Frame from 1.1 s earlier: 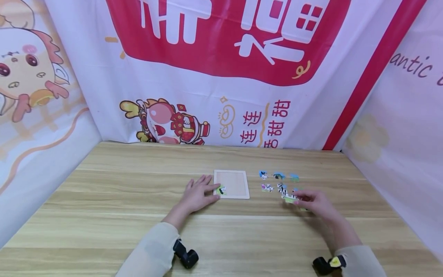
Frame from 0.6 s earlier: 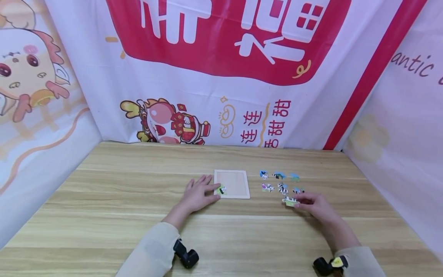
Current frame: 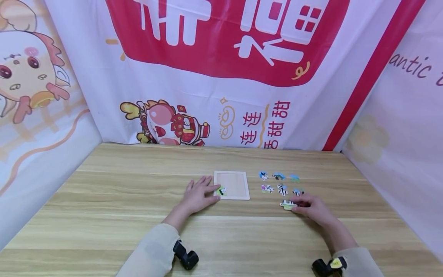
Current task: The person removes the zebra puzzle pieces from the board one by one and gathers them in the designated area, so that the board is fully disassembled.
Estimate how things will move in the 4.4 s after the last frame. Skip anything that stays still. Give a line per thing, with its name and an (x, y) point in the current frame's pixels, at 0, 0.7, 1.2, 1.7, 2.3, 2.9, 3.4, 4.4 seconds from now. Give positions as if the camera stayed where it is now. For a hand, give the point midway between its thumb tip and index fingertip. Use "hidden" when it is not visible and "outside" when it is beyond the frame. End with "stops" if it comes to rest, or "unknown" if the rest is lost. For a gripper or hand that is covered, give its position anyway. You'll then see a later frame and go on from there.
right hand: (286, 204) (285, 199) (256, 191) (226, 188) (222, 189) stops

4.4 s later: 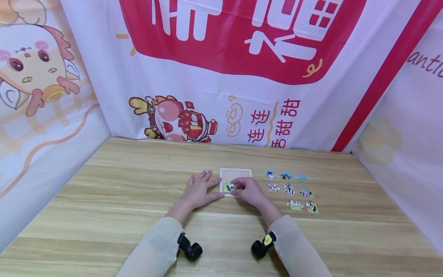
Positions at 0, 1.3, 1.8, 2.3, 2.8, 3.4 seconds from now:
green corner puzzle piece with black patch: (229, 188) (270, 185) (278, 196) (277, 202) stops
right hand: (227, 187) (268, 185) (277, 196) (276, 201) stops

